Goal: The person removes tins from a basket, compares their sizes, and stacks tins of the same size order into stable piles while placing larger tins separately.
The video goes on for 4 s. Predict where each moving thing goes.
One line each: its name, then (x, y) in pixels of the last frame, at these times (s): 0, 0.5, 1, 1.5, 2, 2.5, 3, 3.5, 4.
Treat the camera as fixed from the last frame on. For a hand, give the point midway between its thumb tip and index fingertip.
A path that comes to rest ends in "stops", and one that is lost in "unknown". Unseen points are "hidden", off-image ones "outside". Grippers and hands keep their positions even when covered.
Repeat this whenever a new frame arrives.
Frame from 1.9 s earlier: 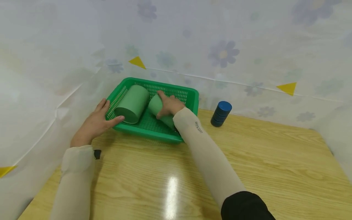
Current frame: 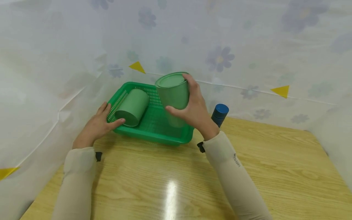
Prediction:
large green tin: (175, 100) (192, 108) (211, 115) (227, 116) (249, 119) (264, 118) (267, 124) (263, 127) (264, 126)
right hand: (176, 91) (192, 102) (208, 111) (223, 113) (244, 120) (260, 121) (265, 123) stops

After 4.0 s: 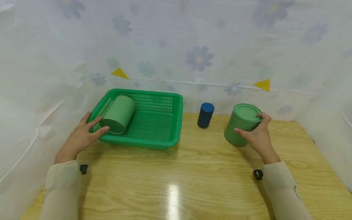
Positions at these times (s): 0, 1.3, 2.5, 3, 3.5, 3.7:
right hand: (249, 121) (255, 112) (260, 102) (234, 85) (181, 77) (158, 73)

